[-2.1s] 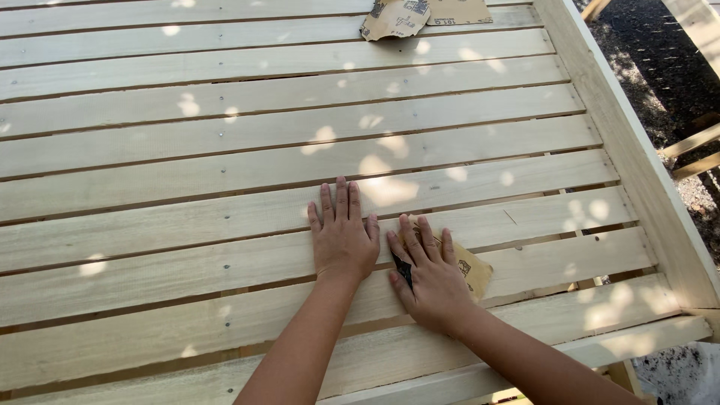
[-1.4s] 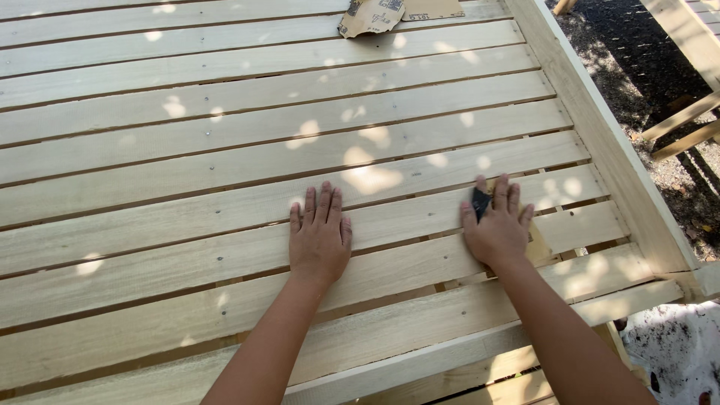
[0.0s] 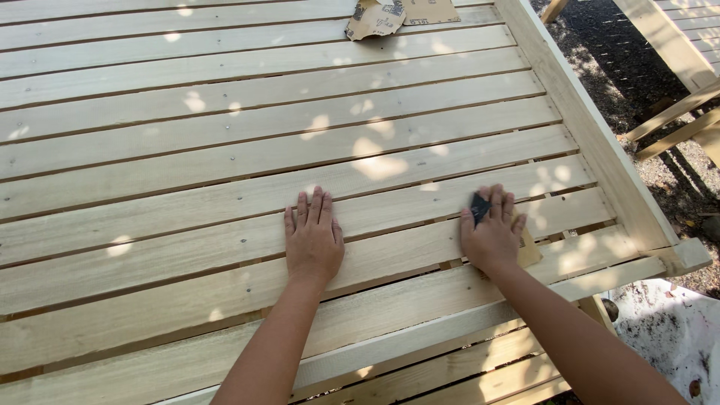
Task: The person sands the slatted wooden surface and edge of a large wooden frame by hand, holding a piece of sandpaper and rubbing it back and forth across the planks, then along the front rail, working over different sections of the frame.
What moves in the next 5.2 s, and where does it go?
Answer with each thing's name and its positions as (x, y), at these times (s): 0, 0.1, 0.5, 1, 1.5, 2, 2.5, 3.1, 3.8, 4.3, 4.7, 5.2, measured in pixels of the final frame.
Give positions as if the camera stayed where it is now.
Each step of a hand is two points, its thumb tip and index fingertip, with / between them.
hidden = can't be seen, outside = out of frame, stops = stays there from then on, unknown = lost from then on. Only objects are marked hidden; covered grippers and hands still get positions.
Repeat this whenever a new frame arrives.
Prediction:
folded tan and black sandpaper sheet: (505, 230) (536, 231) (390, 234) (459, 203) (511, 189) (367, 178) (460, 153) (393, 175) (418, 177) (422, 157) (410, 133) (418, 199)
left hand: (335, 222)/(325, 192) (336, 219)/(326, 191) (335, 217)/(323, 187) (331, 207)/(313, 178) (322, 198)/(305, 170) (313, 183)/(296, 158) (317, 190)/(294, 165) (325, 191)/(301, 166) (351, 176)/(328, 147) (352, 173)/(330, 145) (352, 175)/(329, 147) (343, 170)/(317, 144)
right hand: (464, 211)/(487, 184) (504, 199)/(540, 185) (348, 242)/(358, 205) (422, 181)/(452, 162) (475, 163)/(501, 147) (323, 182)/(333, 151) (420, 129)/(444, 113) (348, 180)/(358, 150) (375, 183)/(383, 149) (380, 160)/(389, 128) (370, 132)/(380, 106) (378, 215)/(380, 176)

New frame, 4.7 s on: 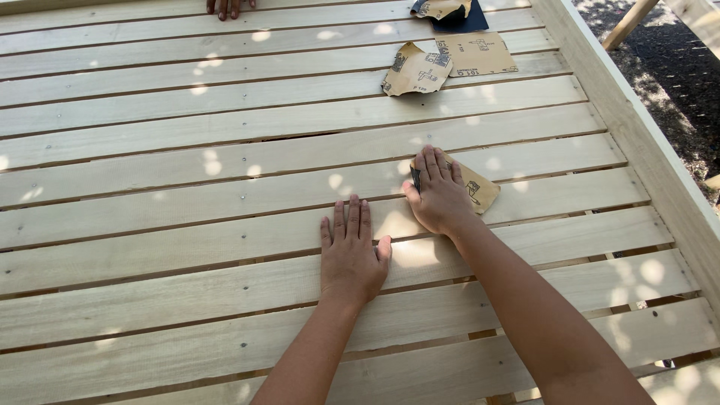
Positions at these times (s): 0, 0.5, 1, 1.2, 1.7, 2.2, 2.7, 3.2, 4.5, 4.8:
folded tan and black sandpaper sheet: (456, 187) (463, 276) (413, 147) (435, 210) (421, 180) (432, 174) (423, 176) (426, 164) (530, 287) (442, 312)
left hand: (385, 238)/(362, 203) (375, 231)/(348, 198) (374, 234)/(346, 202) (376, 233)/(349, 201) (375, 235)/(349, 201) (378, 235)/(350, 201) (377, 234)/(350, 201) (376, 231)/(350, 198) (404, 344)/(391, 295) (389, 322)/(375, 280)
right hand: (408, 183)/(422, 153) (413, 290)/(418, 243) (365, 144)/(378, 115) (391, 223)/(394, 184) (372, 174)/(379, 139) (394, 178)/(406, 148) (389, 187)/(397, 161) (376, 171)/(382, 137) (476, 279)/(485, 238) (396, 318)/(401, 275)

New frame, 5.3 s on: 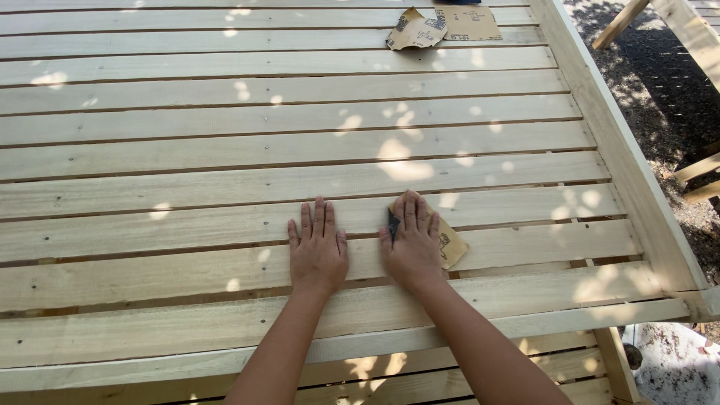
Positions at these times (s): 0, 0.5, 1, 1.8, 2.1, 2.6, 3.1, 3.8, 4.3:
folded tan and black sandpaper sheet: (428, 232) (519, 231) (477, 226) (505, 224) (418, 230) (402, 249) (332, 255) (285, 254) (312, 264)
left hand: (343, 232)/(328, 202) (313, 234)/(301, 204) (320, 238)/(307, 208) (299, 228)/(294, 207) (294, 223)/(294, 205) (280, 226)/(284, 210) (275, 224)/(282, 209) (193, 245)/(196, 223) (153, 251)/(150, 228)
right hand: (383, 230)/(406, 197) (481, 205)/(508, 184) (459, 232)/(464, 231) (483, 234)/(486, 224) (393, 242)/(390, 230) (389, 284)/(384, 278) (308, 296)/(299, 287) (265, 294)/(252, 279) (305, 301)/(296, 278)

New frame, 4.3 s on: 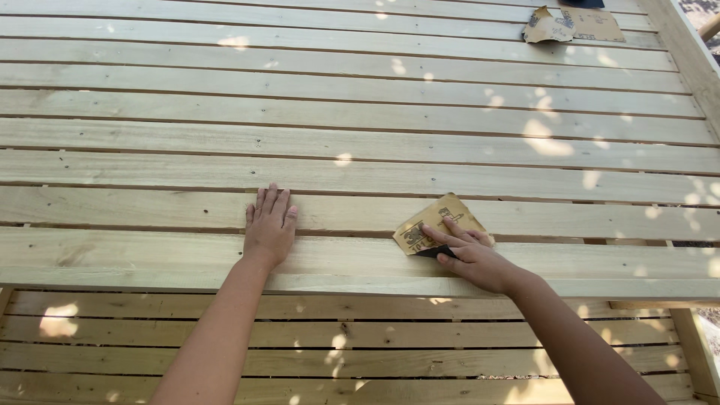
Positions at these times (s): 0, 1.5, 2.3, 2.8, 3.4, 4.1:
folded tan and black sandpaper sheet: (442, 228) (456, 258) (480, 272) (341, 269) (443, 266) (404, 268)
left hand: (292, 205)/(284, 186) (314, 216)/(307, 201) (317, 232)/(312, 214) (300, 235)/(298, 216) (258, 230)/(254, 210) (263, 235)/(255, 210)
right hand: (438, 260)/(422, 241) (431, 282)/(428, 245) (457, 281)/(439, 242) (320, 283)/(303, 248) (402, 274)/(425, 234) (375, 247)/(410, 233)

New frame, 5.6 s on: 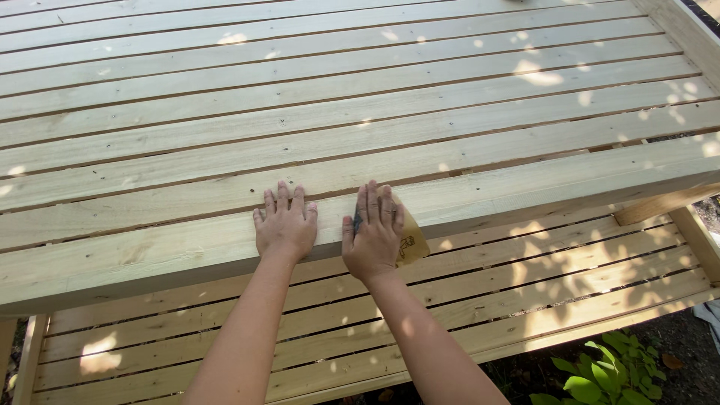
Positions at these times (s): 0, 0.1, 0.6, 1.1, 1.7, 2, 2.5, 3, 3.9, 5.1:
folded tan and black sandpaper sheet: (393, 230) (454, 217) (412, 226) (468, 212) (417, 218) (382, 217) (358, 228) (354, 225) (466, 215) (384, 232)
left hand: (312, 204)/(297, 183) (311, 204)/(296, 184) (308, 203)/(296, 185) (234, 212)/(216, 193) (231, 208)/(214, 192) (234, 208)/(217, 193) (232, 210)/(217, 196) (232, 208)/(218, 196) (381, 243)/(384, 228) (289, 197)/(287, 199)
right hand: (349, 218)/(366, 187) (421, 197)/(442, 172) (371, 210)/(392, 183) (431, 189)/(447, 165) (375, 197)/(385, 167) (339, 201)/(357, 169) (375, 198)/(389, 169) (346, 243)/(346, 193) (445, 229)/(444, 186) (374, 239)/(368, 199)

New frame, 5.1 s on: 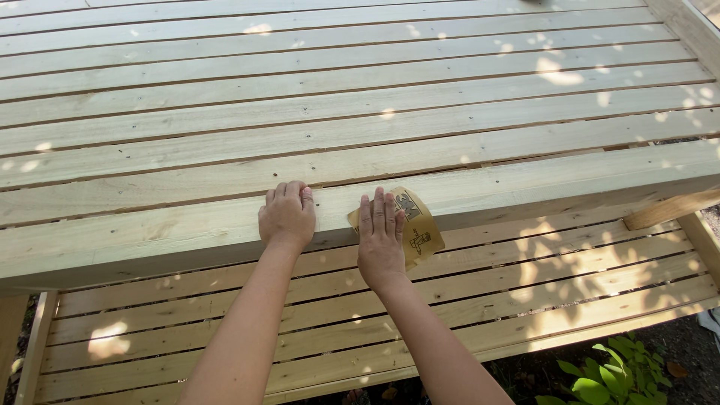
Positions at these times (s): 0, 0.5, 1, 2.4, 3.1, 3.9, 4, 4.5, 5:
folded tan and black sandpaper sheet: (398, 227) (410, 222) (438, 227) (410, 211) (408, 206) (382, 205) (416, 201) (437, 196) (437, 198)
left hand: (306, 189)/(303, 191) (315, 196)/(308, 188) (320, 197)/(310, 186) (314, 195)/(298, 184) (290, 185)/(269, 175) (291, 183)/(266, 167) stops
right hand: (387, 234)/(383, 194) (383, 233)/(383, 193) (394, 231)/(419, 200) (373, 215)/(376, 177) (389, 211)/(379, 173) (364, 218)/(351, 180) (378, 217)/(365, 179) (405, 212)/(393, 176) (415, 211)/(401, 176)

